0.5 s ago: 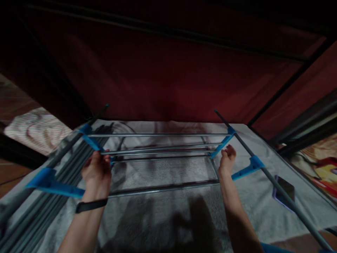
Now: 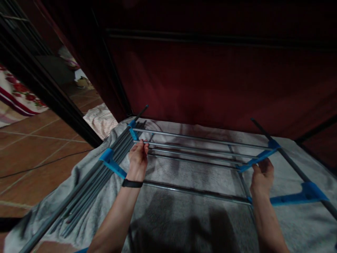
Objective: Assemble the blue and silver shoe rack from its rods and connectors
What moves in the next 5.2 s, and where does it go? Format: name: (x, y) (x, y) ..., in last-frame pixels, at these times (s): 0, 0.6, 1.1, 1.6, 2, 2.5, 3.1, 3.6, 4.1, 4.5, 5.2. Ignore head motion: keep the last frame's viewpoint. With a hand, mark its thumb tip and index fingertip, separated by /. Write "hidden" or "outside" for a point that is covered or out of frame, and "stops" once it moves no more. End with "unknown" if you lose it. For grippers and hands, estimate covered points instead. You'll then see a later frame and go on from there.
blue and silver shoe rack frame: (190, 176) (187, 173) (186, 172) (184, 172) (184, 172) (183, 172) (182, 170) (180, 170) stops
silver metal rod: (192, 150) (188, 147) (185, 145) (189, 148) (186, 146) (186, 146) (185, 147) (181, 145) stops
left hand: (143, 141)/(142, 142) (143, 140)/(142, 143) (144, 140)/(143, 143) (144, 139)/(143, 145) (143, 140)/(143, 145) (127, 135)/(138, 136) (128, 133)/(141, 138) unknown
right hand: (252, 163)/(263, 158) (253, 164)/(263, 156) (253, 163)/(264, 156) (214, 165)/(213, 153) (195, 154)/(186, 146) (197, 154)/(188, 147) (173, 152)/(166, 143) (141, 141)/(139, 138) stops

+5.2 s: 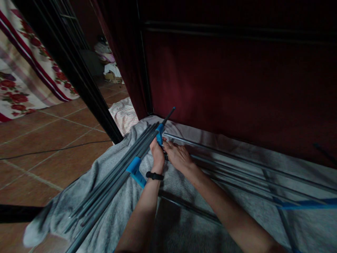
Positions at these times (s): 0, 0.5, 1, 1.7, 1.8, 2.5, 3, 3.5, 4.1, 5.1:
blue and silver shoe rack frame: (205, 190) (207, 191) (205, 191) (209, 190) (209, 190) (208, 190) (207, 190) (208, 191) (208, 192) (217, 188)
silver metal rod: (217, 164) (218, 165) (217, 164) (222, 165) (222, 165) (222, 165) (222, 165) (222, 165) (222, 165) (230, 165)
left hand: (155, 136)/(163, 141) (155, 137)/(164, 141) (157, 137)/(163, 141) (151, 132)/(161, 137) (152, 130)/(162, 137) (153, 128)/(157, 139) (155, 127)/(158, 139) (155, 128)/(159, 139) (156, 128)/(160, 139) (161, 134)/(165, 137)
right hand: (168, 148)/(163, 142) (167, 148)/(162, 143) (166, 148)/(164, 144) (180, 150)/(176, 141) (184, 147)/(180, 139) (183, 145)/(181, 143) (183, 145)/(180, 142) (183, 144)/(181, 143) (183, 144)/(181, 143) (203, 161)/(202, 160)

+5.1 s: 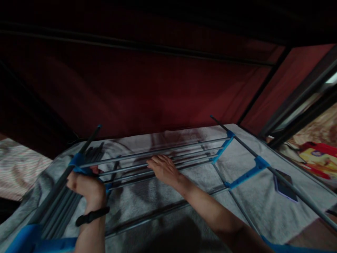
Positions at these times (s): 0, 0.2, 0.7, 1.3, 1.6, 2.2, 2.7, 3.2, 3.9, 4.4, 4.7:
blue and silver shoe rack frame: (166, 184) (166, 185) (166, 187) (170, 188) (165, 189) (172, 189) (169, 189) (176, 186) (173, 182) stops
right hand: (148, 168)/(148, 168) (148, 168)/(148, 168) (148, 167)/(147, 166) (182, 160)/(178, 154) (186, 158)/(184, 156) (200, 173)/(197, 163) (220, 188)/(216, 179) unknown

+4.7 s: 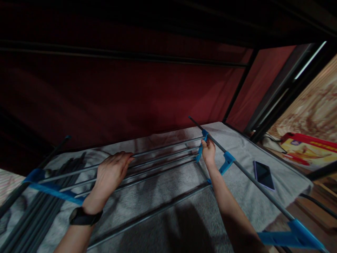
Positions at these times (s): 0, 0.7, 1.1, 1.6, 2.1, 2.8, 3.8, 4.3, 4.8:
blue and silver shoe rack frame: (153, 186) (152, 186) (152, 187) (152, 188) (150, 193) (153, 193) (152, 195) (148, 195) (150, 191)
left hand: (132, 160)/(132, 157) (132, 160)/(132, 156) (132, 160)/(132, 156) (131, 159)/(132, 157) (134, 162)/(133, 158) (129, 163)/(126, 161) (130, 164)/(128, 159) (115, 166)/(107, 169) (115, 166)/(107, 168)

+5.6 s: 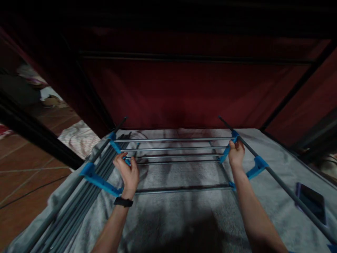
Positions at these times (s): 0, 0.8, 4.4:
left hand: (133, 158)/(128, 152) (114, 143)/(115, 139) (132, 160)/(130, 155)
right hand: (230, 140)/(230, 139) (229, 140)/(230, 140) (215, 160)/(218, 154)

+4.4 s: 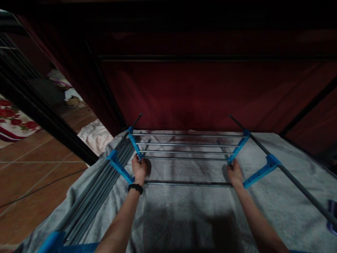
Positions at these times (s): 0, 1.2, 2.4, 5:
left hand: (143, 159)/(140, 154) (126, 137)/(125, 137) (136, 137)/(130, 127) (142, 111)/(149, 117)
right hand: (228, 166)/(232, 159) (195, 138)/(192, 135) (203, 154)/(199, 145) (204, 184)/(200, 184)

